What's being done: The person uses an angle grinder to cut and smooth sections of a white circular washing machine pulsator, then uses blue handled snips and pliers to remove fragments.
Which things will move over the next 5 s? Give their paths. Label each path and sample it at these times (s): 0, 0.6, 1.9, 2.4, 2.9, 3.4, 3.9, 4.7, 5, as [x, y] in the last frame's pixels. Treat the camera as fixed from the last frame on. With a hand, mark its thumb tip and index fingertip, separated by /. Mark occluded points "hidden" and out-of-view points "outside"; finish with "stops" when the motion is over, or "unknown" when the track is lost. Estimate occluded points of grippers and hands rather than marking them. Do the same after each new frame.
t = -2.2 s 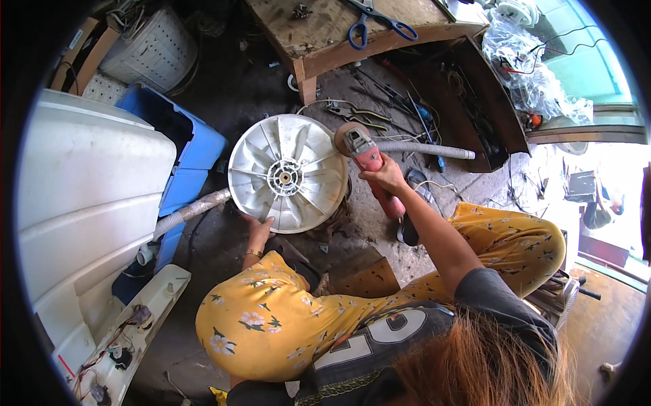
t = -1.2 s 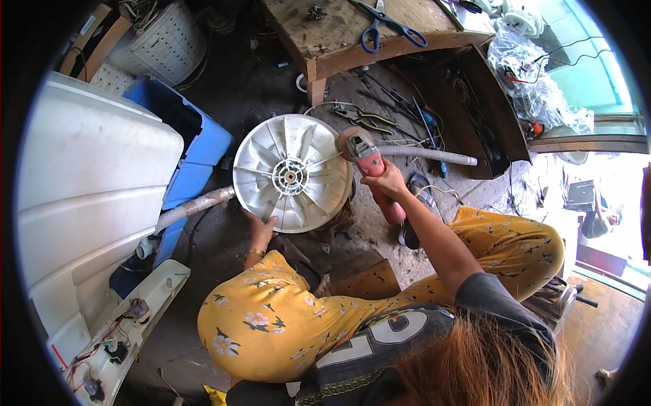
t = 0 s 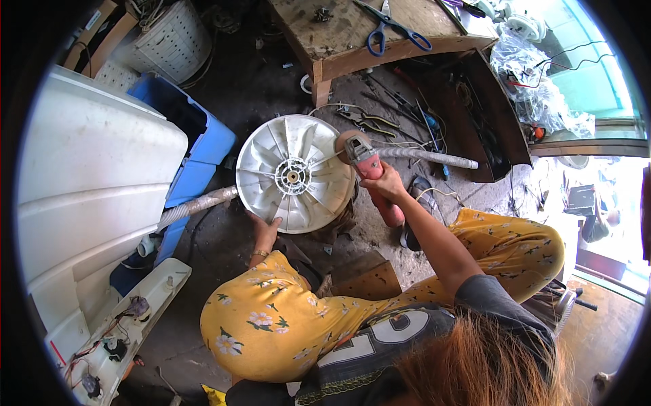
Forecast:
red angle grinder: [373, 173] [379, 166] [365, 161] [360, 161] [365, 162] [354, 165] [359, 161] [354, 165] [365, 163]
left hand: [277, 220]/[244, 210] [275, 220]/[241, 210] [267, 218]/[255, 211] [267, 221]/[256, 214] [270, 217]/[258, 210] [262, 221]/[250, 213] [269, 219]/[254, 211] [265, 217]/[253, 206] [234, 187]/[235, 183]
right hand: [360, 184]/[370, 164] [367, 178]/[381, 157] [352, 170]/[363, 154] [346, 170]/[355, 153] [351, 171]/[362, 154] [341, 176]/[354, 156] [347, 174]/[361, 153] [343, 181]/[353, 162] [349, 177]/[361, 155]

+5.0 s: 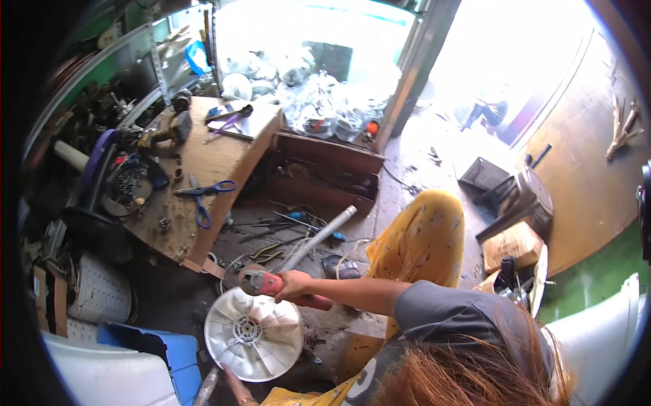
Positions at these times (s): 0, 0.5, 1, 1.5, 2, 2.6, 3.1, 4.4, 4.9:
white washing machine pulsator: [252, 333] [237, 332] [241, 335] [246, 333] stops
red angle grinder: [281, 286] [297, 272] [289, 287] [284, 289] [277, 300] [280, 302] [282, 299] [276, 293] [276, 298]
left hand: [223, 362]/[224, 360] [246, 372]/[245, 364] [251, 374]/[243, 372] [259, 371]/[248, 370] [267, 371]/[253, 371] stops
right hand: [278, 305]/[276, 283] [294, 286]/[297, 276] [284, 301]/[282, 284] [278, 303]/[280, 285] [275, 314]/[273, 294] [278, 316]/[275, 295] [280, 314]/[278, 295] [273, 307]/[271, 286] [274, 313]/[272, 293]

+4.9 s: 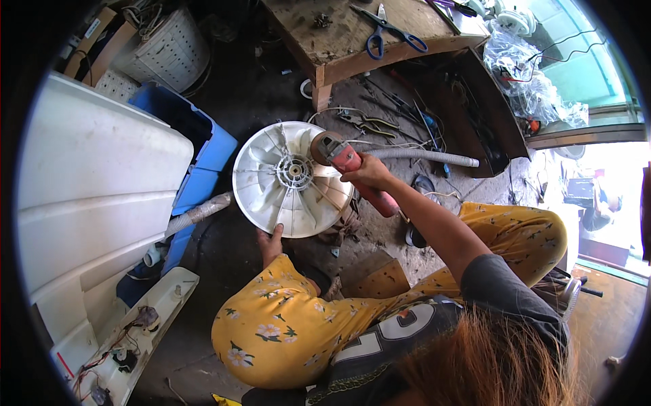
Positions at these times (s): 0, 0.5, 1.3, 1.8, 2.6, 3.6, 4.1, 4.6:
red angle grinder: [354, 168] [359, 165] [365, 167] [362, 168] [369, 164] [371, 160] [368, 166] [364, 166]
right hand: [343, 181]/[352, 161] [347, 176]/[356, 156] [353, 179]/[361, 161] [351, 179]/[358, 162] [356, 172]/[363, 159] [357, 167]/[365, 150] [355, 175]/[364, 160] [353, 176]/[360, 161]

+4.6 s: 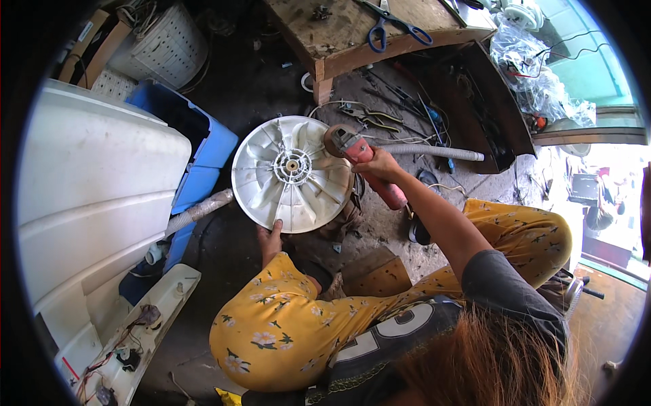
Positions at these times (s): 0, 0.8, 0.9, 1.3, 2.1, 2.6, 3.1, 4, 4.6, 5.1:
white washing machine pulsator: [293, 172] [293, 171] [291, 170] [292, 172] [291, 172] [296, 171] [293, 172] [291, 175] [287, 175] [313, 167]
left hand: [279, 221]/[265, 212] [277, 220]/[265, 211] [276, 220]/[264, 211] [277, 219]/[265, 211] [277, 222]/[265, 214] [281, 219]/[270, 210] [276, 221]/[264, 212] [276, 222]/[266, 215] [271, 224]/[260, 215] [285, 216]/[286, 212]
right hand: [354, 171]/[362, 155] [357, 166]/[365, 148] [357, 163]/[364, 146] [355, 167]/[364, 146] [354, 164]/[364, 145] [356, 163]/[365, 142] [357, 163]/[369, 143] [357, 165]/[365, 145] [352, 166]/[360, 144] [364, 165]/[372, 144]

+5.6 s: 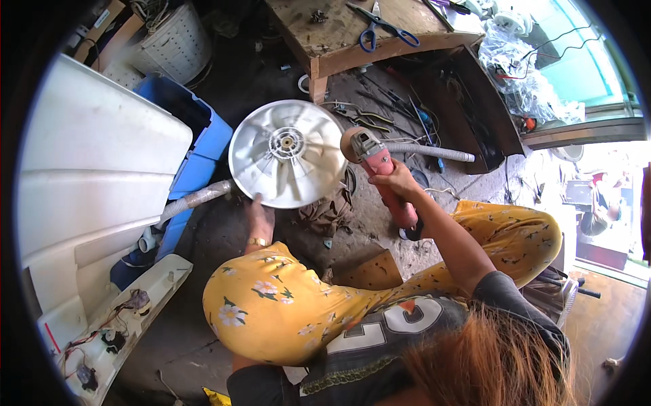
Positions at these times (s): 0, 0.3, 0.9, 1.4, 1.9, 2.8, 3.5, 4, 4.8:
white washing machine pulsator: [287, 151] [289, 160] [293, 164] stops
red angle grinder: [382, 171] [374, 174] [349, 165] [354, 165] [347, 161] stops
left hand: [261, 191]/[253, 183] [273, 201]/[264, 195] [276, 202]/[268, 194] [273, 203]/[266, 196] [275, 203]/[268, 197] stops
right hand: [371, 181]/[379, 164] [362, 185]/[369, 166] [339, 176]/[351, 156] [344, 178]/[353, 159] [337, 174]/[346, 154] [341, 174]/[346, 153] [338, 174]/[342, 154] [336, 172]/[346, 151] [340, 175]/[345, 156]

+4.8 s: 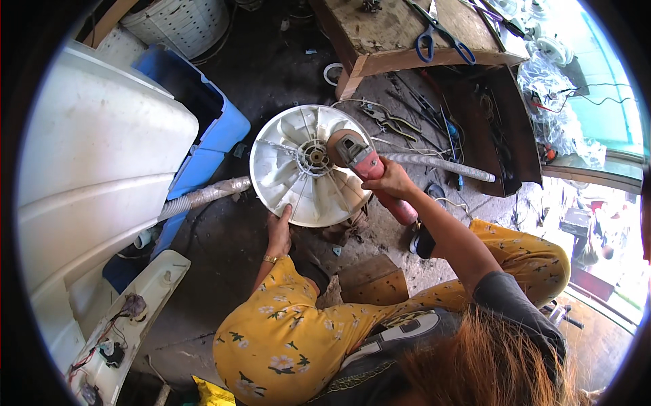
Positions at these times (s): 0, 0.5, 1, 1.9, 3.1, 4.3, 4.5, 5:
white washing machine pulsator: [313, 163] [314, 163] [315, 163] [323, 165] [317, 180] [318, 178] [318, 177] [332, 183]
red angle grinder: [373, 172] [373, 172] [376, 176] [394, 165] [398, 190] [378, 176] stops
left hand: [289, 205]/[284, 197] [290, 206]/[285, 198] [291, 207]/[286, 199] [297, 212]/[296, 207] [255, 192]/[255, 188] [264, 209]/[259, 204] [265, 208]/[261, 202] [277, 205]/[274, 200]
right hand: [364, 187]/[370, 163] [364, 187]/[370, 163] [367, 192]/[372, 169] [384, 182]/[387, 156] [385, 203]/[393, 182] [367, 189]/[375, 169] stops

